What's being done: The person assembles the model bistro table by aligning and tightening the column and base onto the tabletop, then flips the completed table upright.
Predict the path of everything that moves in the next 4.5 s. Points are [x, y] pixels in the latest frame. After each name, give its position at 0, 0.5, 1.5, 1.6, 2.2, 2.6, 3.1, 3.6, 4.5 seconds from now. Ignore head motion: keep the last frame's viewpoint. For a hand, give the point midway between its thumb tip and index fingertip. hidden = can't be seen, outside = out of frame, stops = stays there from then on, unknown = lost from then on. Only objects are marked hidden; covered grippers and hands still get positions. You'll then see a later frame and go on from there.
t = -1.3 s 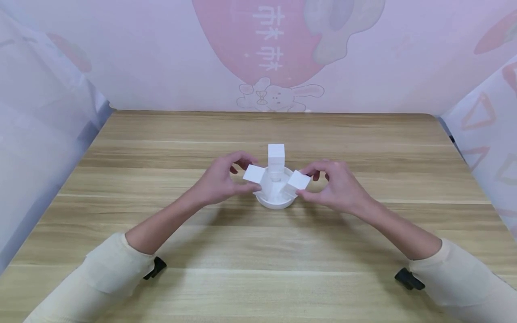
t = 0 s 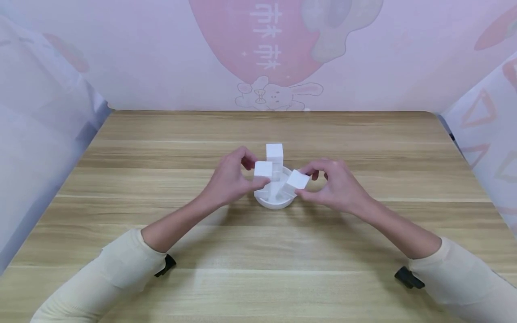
white square table leg: [263, 173] [266, 177] [260, 187] stops
left hand: [254, 173] [259, 175] [254, 188] [251, 186] [249, 185] [248, 184] [248, 185] [248, 185] [244, 184]

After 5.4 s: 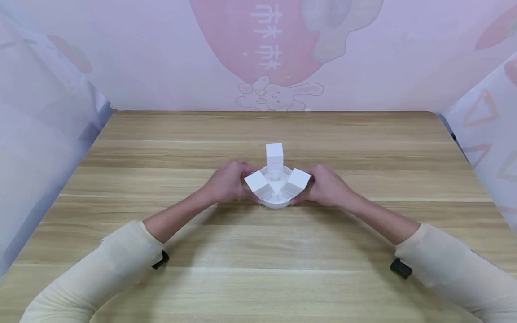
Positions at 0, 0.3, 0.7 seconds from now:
white square table leg: [259, 184] [259, 183] [262, 166]
white square table leg: [296, 182] [297, 182] [303, 167]

